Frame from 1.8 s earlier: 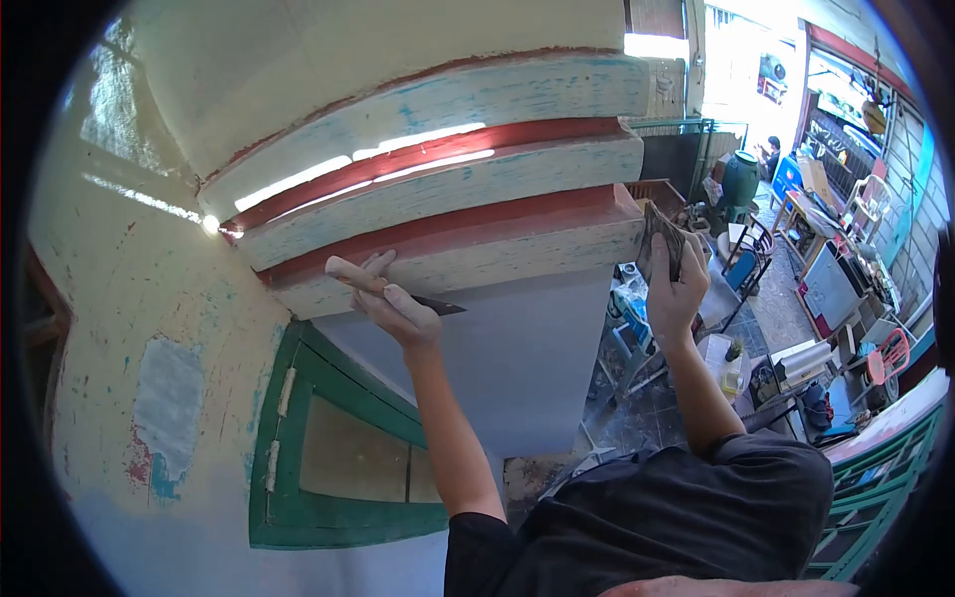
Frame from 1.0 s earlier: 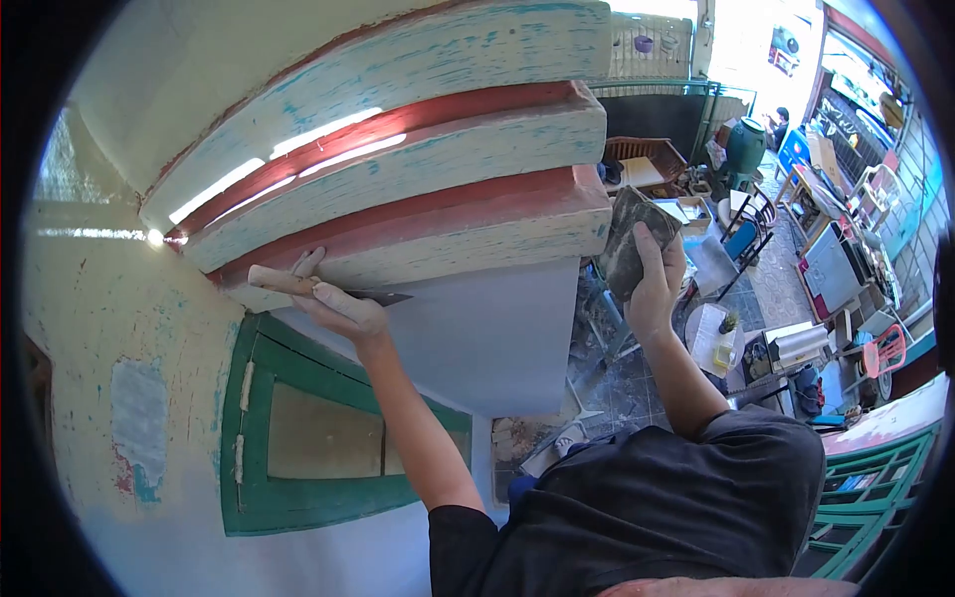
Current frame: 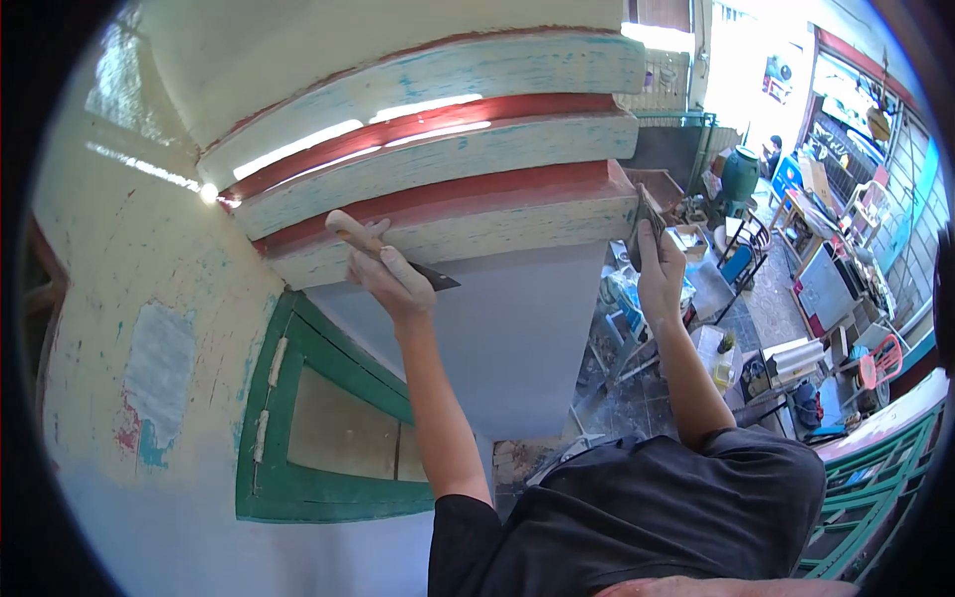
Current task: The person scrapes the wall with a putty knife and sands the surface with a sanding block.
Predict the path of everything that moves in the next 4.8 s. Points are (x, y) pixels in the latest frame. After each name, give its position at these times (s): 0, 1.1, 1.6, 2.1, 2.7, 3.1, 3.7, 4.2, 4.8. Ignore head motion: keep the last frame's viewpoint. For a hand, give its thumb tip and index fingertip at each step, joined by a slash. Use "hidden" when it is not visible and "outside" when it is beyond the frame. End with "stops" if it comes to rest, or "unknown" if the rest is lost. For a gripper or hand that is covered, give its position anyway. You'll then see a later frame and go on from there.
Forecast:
gray folded sandpaper block: (643, 221) (370, 100) (279, 129) (270, 143) (275, 144) (238, 156) (223, 159) (204, 181) (241, 173)
left hand: (389, 251)/(372, 222) (387, 249)/(381, 230) (389, 250)/(372, 221) (382, 252)/(380, 232) stops
right hand: (639, 230)/(631, 215) (403, 122)/(379, 103) (313, 139)/(291, 129) (299, 153)/(271, 150) (307, 144)/(282, 136) (262, 159)/(237, 154) (249, 163)/(228, 155) (228, 185)/(224, 175) (253, 177)/(245, 166)

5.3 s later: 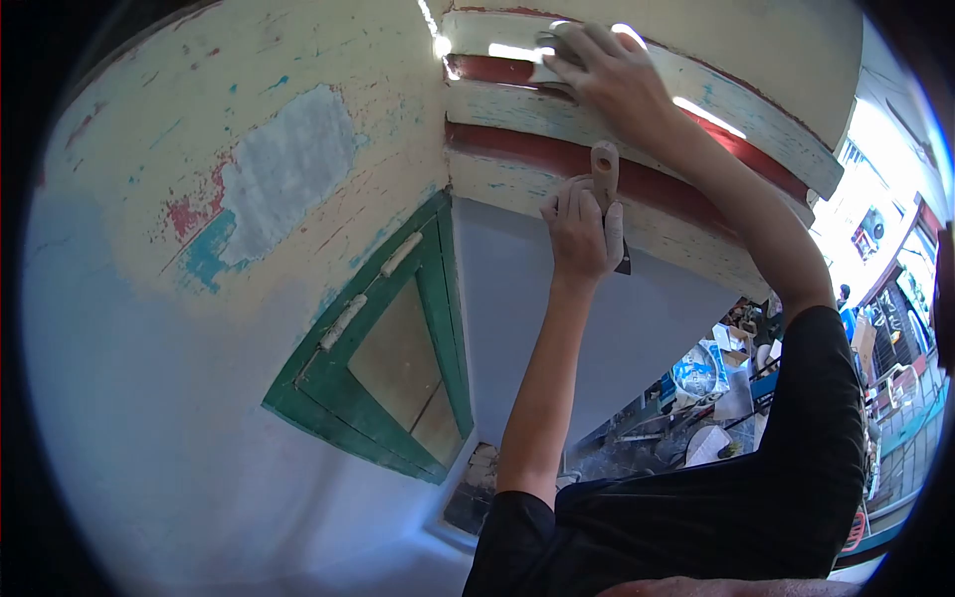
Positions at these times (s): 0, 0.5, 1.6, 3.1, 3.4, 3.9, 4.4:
gray folded sandpaper block: (554, 60) (601, 69) (700, 84) (829, 195) (847, 187) (834, 201) (839, 200)
left hand: (614, 204)/(603, 195) (612, 205)/(602, 192) (615, 207)/(595, 171) (609, 204)/(573, 155) (608, 203)/(582, 162) (611, 202)/(593, 167) (611, 200)/(601, 177)
right hand: (573, 71)/(563, 57) (621, 88)/(609, 66) (700, 121)/(701, 104) (804, 197)/(824, 185) (834, 177)/(843, 163) (809, 191)/(826, 179) (819, 194)/(833, 182)

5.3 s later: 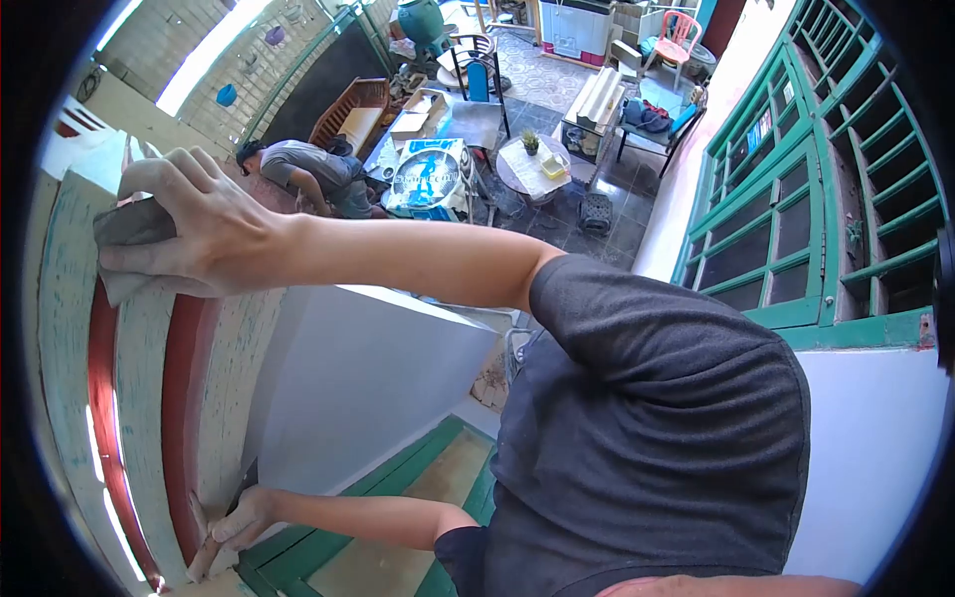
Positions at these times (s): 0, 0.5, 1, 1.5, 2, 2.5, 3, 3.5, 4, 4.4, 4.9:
gray folded sandpaper block: (134, 239) (191, 296) (239, 295) (226, 258) (278, 285) (287, 267) (226, 199) (152, 186) (79, 145) hidden (68, 152)
left hand: (211, 540)/(192, 502) (197, 509)/(176, 466) (216, 540)/(190, 494) (216, 543)/(190, 495) (216, 543)/(190, 496) (216, 542)/(191, 497) (213, 534)/(192, 497) (209, 528)/(191, 495) (208, 528)/(196, 501) stops
right hand: (148, 282)/(118, 282) (198, 318)/(174, 304) (242, 313)/(213, 319) (221, 288)/(199, 271) (264, 308)/(246, 296) (274, 288)/(258, 273) (223, 234)/(206, 208) (154, 199)/(149, 199) (93, 159)/(87, 171) unknown

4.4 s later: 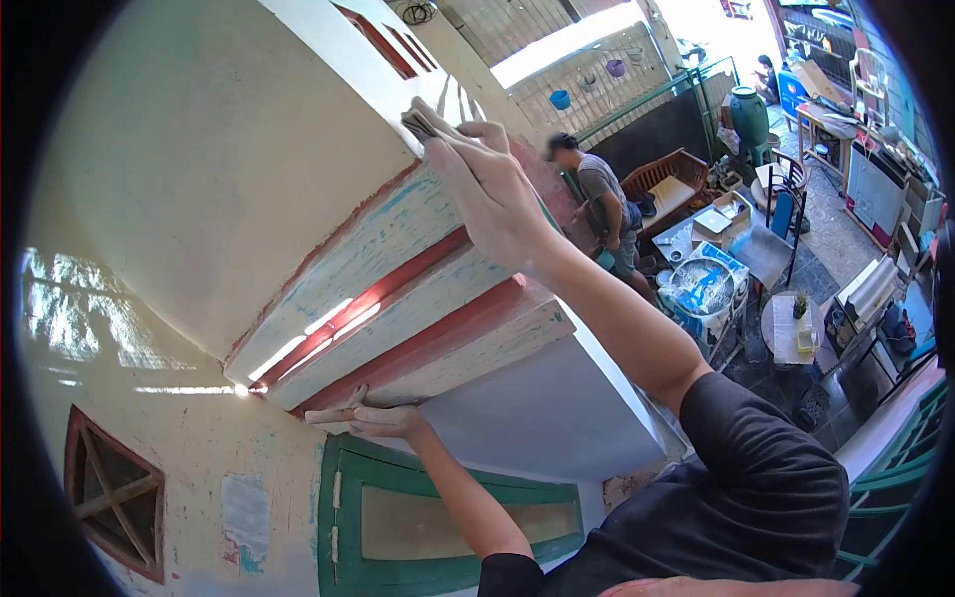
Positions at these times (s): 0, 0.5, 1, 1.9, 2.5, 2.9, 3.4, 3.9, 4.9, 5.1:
gray folded sandpaper block: (419, 125) (435, 146) (317, 32) (338, 167) (351, 146) (358, 206) (325, 237) (364, 212) (390, 190) (363, 219)
left hand: (358, 412)/(361, 391) (356, 414)/(361, 390) (358, 413)/(348, 392) (356, 413)/(318, 408) (355, 414)/(318, 410) (353, 417)/(316, 413) (352, 417)/(320, 409) (353, 418)/(323, 402) (353, 418)/(315, 412) (351, 419)/(327, 396)
right hand: (440, 158)/(420, 135) (449, 174)/(437, 152) (302, 44)/(310, 23) (373, 173)/(325, 179) (377, 147)/(359, 134) (372, 208)/(356, 194) (350, 228)/(330, 225) (386, 200)/(358, 202) (423, 183)/(403, 189) (400, 200)/(359, 208)

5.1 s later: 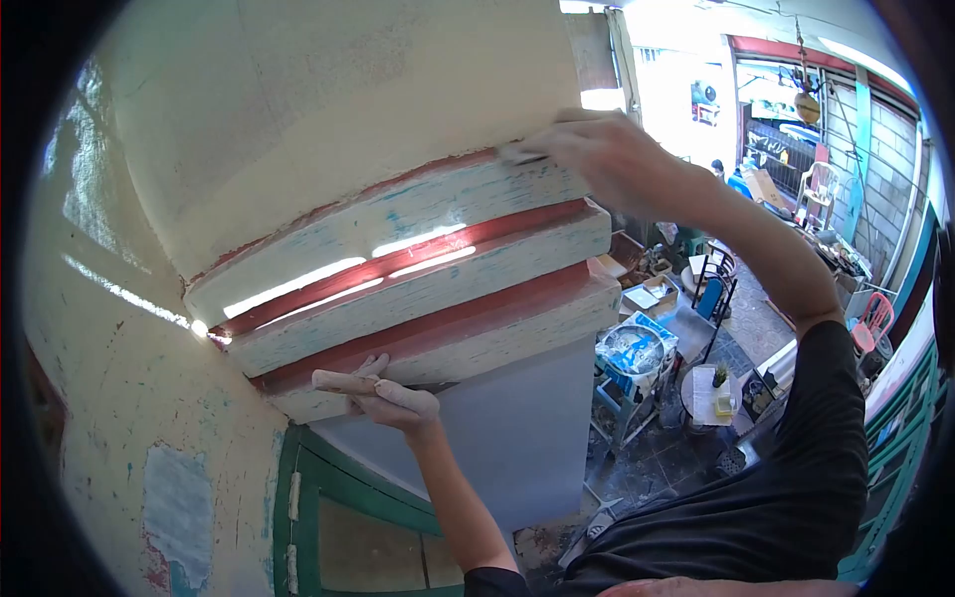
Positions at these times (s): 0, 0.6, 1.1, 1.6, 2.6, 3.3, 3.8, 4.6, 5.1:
gray folded sandpaper block: (522, 152) (524, 144) (277, 241) (211, 273) (254, 249) (322, 216) (176, 312) (463, 164) (174, 307)
left hand: (380, 386)/(336, 358) (377, 387)/(350, 357) (381, 387)/(372, 358) (384, 379)/(375, 355) (385, 380)/(380, 357) (386, 387)/(362, 357) (380, 383)/(372, 357) (388, 386)/(377, 356) (384, 385)/(363, 357)
right hand: (571, 152)/(531, 140) (565, 142)/(540, 139) (324, 231)/(307, 226) (248, 263)/(241, 266) (287, 245)/(271, 245) (370, 208)/(351, 204) (208, 300)/(209, 295) (504, 158)/(487, 157) (199, 294)/(207, 297)

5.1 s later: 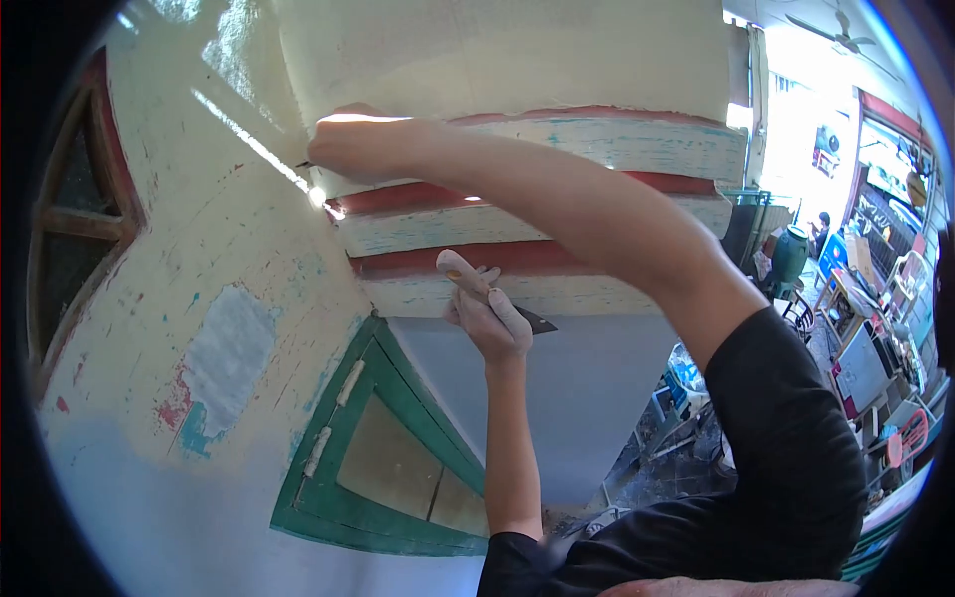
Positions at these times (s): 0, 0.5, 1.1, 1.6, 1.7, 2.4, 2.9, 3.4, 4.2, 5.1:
gray folded sandpaper block: (304, 164) (600, 117) (520, 116) (300, 170) (321, 169) outside (684, 20) (695, 92) (687, 9) hidden
left hand: (494, 291)/(478, 264) (495, 293)/(489, 267) (496, 293)/(475, 263) (498, 289)/(494, 270) (497, 289)/(491, 268) (500, 291)/(487, 268) (502, 290)/(482, 265) (501, 291)/(457, 258) (499, 293)/(447, 260) (500, 293)/(446, 259)
right hand: (335, 159)/(341, 165) (645, 121)/(624, 110) (567, 123)/(552, 119) (327, 175)/(327, 174) (360, 192)/(360, 184) (705, 19)/outside (689, 36)/(693, 1) (696, 120)/(680, 98) (694, 19)/outside (686, 28)/(669, 11)

